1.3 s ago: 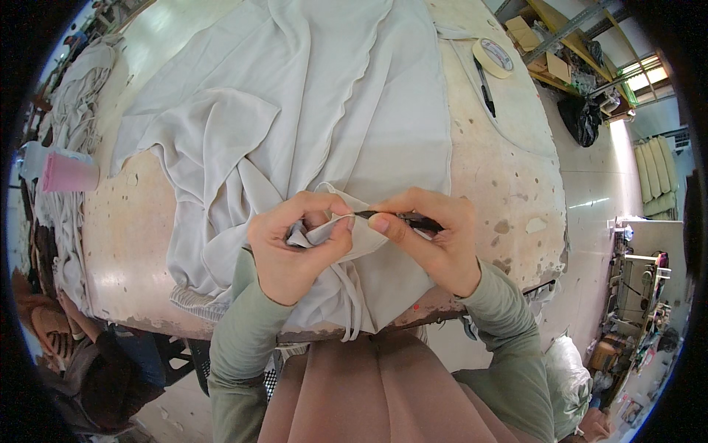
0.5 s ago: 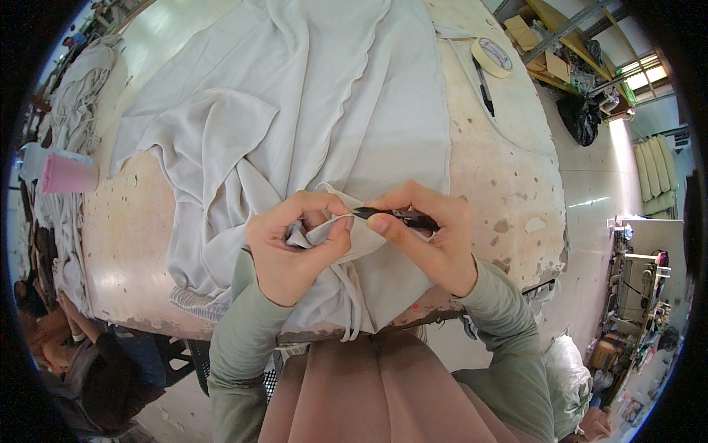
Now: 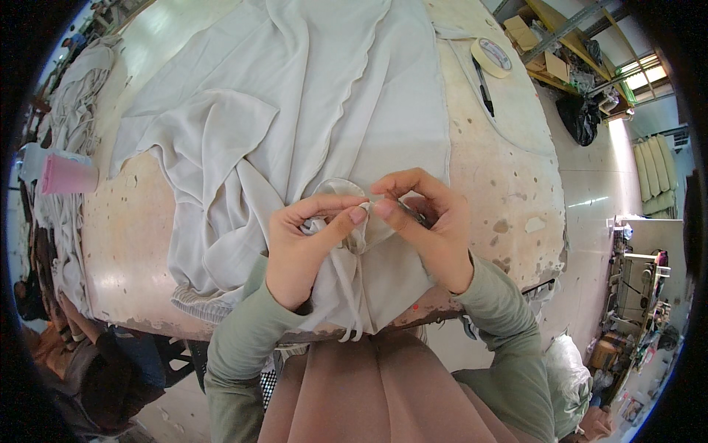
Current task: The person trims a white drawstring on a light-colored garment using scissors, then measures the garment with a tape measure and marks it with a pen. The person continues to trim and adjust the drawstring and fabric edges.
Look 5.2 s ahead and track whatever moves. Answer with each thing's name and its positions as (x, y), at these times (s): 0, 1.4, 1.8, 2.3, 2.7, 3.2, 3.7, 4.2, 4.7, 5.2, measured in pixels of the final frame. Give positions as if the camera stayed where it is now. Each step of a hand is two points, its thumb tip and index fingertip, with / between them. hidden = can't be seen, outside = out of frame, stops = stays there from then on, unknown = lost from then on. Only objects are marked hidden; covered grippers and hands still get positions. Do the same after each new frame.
light grey garment: (310, 155) (305, 162) (304, 162) (301, 162) (259, 172) (230, 212) (289, 183) (299, 184) (300, 156) (325, 138)
black thread snips: (409, 212) (387, 222) (384, 223) (512, 116) (531, 137) stops
left hand: (357, 216)/(362, 205) (343, 220)/(339, 225) (342, 221)/(340, 226) (389, 253)/(395, 229) (403, 319)/(409, 300) (278, 401)/(258, 394) (223, 434)/(205, 430) (320, 429)/(334, 416) (348, 274)/(345, 240) (334, 212)/(333, 212)
right hand: (380, 210)/(379, 193) (375, 229)/(380, 205) (372, 231)/(377, 208) (506, 118)/(514, 108) (390, 130)/(386, 104) (299, 206)/(275, 211) (479, 125)/(469, 110) (482, 152)/(474, 127) (349, 240)/(338, 216) (395, 166)/(393, 139)

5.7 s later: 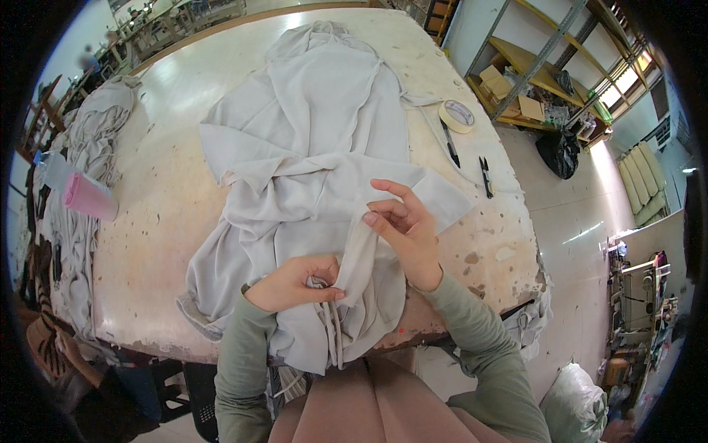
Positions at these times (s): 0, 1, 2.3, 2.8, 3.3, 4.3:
light grey garment: (321, 199) (314, 212) (314, 210) (315, 207) (316, 207) (331, 209)
black thread snips: (486, 177) (486, 169) (369, 218) (432, 177) (500, 194) (500, 194)
left hand: (342, 293)/(340, 279) (328, 242)/(328, 232) (346, 254)/(348, 253) (345, 247)/(349, 247) (344, 247)/(348, 242) (288, 263)/(290, 263)
right hand: (369, 217)/(375, 184) (485, 167)/(493, 162) (349, 224)/(352, 228) (418, 174)/(429, 164) (428, 168)/(427, 160) (442, 154)/(453, 142)

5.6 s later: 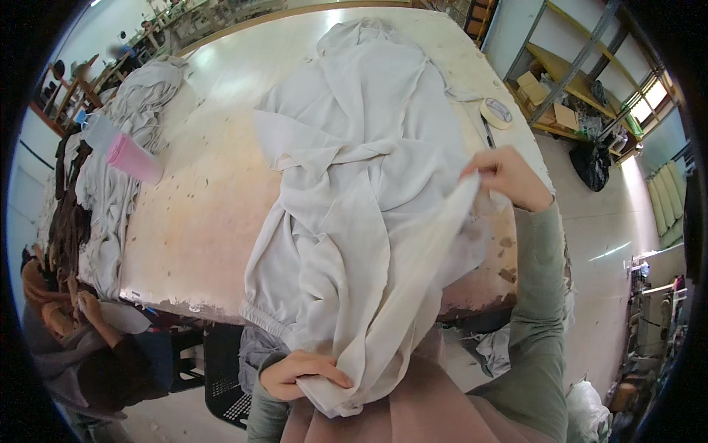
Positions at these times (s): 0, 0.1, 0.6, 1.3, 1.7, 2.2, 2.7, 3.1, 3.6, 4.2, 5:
light grey garment: (360, 216) (364, 213) (371, 205) (367, 207) (374, 202) (379, 194) (376, 169) stops
left hand: (318, 388)/(342, 376) (334, 382)/(356, 367) (331, 396)/(356, 388) (250, 331)/(281, 315) (278, 337)/(299, 312) (376, 207)/(369, 201) (374, 184)/(368, 180) (380, 187)/(371, 178) (381, 187)/(373, 178) (381, 189)/(372, 177) (385, 192)/(373, 178)
right hand: (474, 199)/(466, 186) (475, 144)/(476, 136) (500, 98)/(500, 90) (509, 89)/(504, 82) (463, 172)/(469, 169) (499, 144)/(495, 141) (392, 182)/(388, 185) (393, 187)/(390, 192) (393, 187)/(387, 193) (396, 188)/(389, 190) (394, 187)/(388, 184)

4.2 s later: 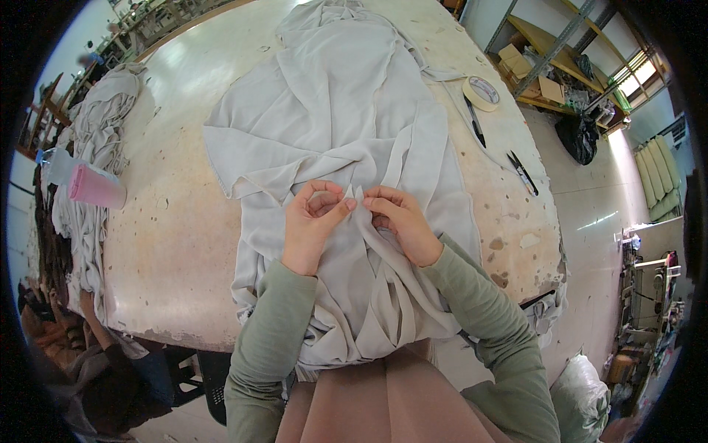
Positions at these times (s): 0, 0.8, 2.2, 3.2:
left hand: (350, 204)/(339, 190) (355, 206)/(341, 189) (361, 207)/(361, 197) (365, 210)/(366, 205)
right hand: (368, 200)/(360, 201) (365, 200)/(359, 196) (360, 215)/(367, 173) (383, 183)/(373, 195)

